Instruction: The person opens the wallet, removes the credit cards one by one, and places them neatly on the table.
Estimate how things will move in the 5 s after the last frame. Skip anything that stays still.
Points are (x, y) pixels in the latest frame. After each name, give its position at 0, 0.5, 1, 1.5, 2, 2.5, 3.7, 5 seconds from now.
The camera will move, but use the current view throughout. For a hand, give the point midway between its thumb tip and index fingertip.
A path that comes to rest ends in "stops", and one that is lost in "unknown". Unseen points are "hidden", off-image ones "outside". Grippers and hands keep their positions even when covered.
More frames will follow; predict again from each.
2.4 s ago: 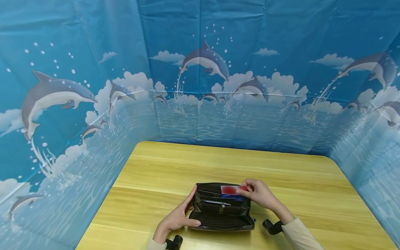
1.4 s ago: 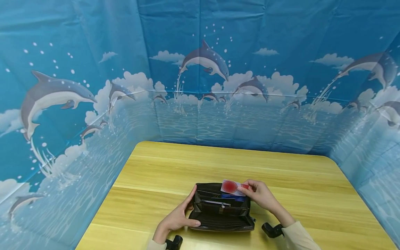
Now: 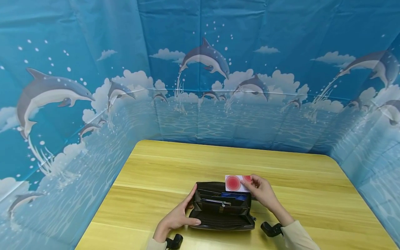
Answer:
red and white card: (238, 183) (244, 181) (249, 180) (263, 179) (273, 185) (280, 190) (285, 196) (284, 197)
right hand: (252, 185) (256, 182) (260, 178) (275, 177) (284, 183) (291, 188) (296, 194) (298, 198)

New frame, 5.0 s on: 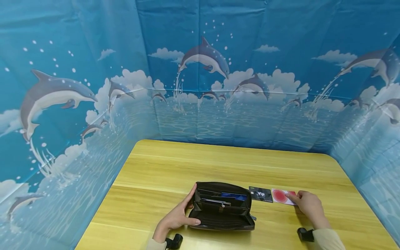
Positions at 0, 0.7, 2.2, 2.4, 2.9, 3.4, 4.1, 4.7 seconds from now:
right hand: (299, 198) (299, 199) (298, 199) (298, 199) (289, 185) (242, 182) (224, 194) (224, 196)

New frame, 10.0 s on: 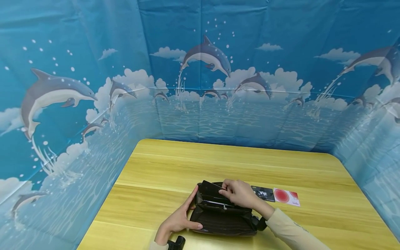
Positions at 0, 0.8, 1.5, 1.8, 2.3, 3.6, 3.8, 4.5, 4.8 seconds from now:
plain black card: (214, 190) (215, 186) (216, 184) (217, 186) (219, 185) (254, 173) (270, 174) (310, 187) (314, 193)
right hand: (227, 193) (228, 186) (229, 184) (230, 183) (232, 181) (269, 171) (285, 171) (326, 184) (331, 189)

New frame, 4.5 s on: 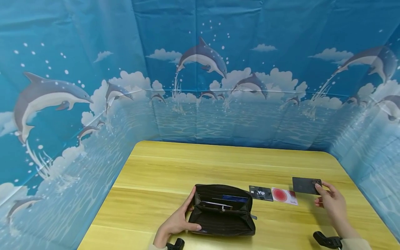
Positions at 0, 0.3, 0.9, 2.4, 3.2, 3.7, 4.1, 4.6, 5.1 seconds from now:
plain black card: (307, 185) (311, 191) (314, 197) stops
right hand: (323, 183) (328, 187) (333, 196) (328, 195) (327, 195) (327, 196) (327, 194) (328, 195) (321, 193)

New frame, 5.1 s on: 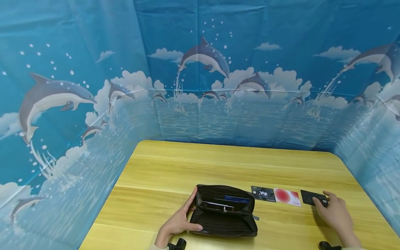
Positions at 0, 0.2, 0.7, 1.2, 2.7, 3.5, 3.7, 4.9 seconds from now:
right hand: (325, 194) (313, 191) (279, 190) (254, 195) (245, 195) stops

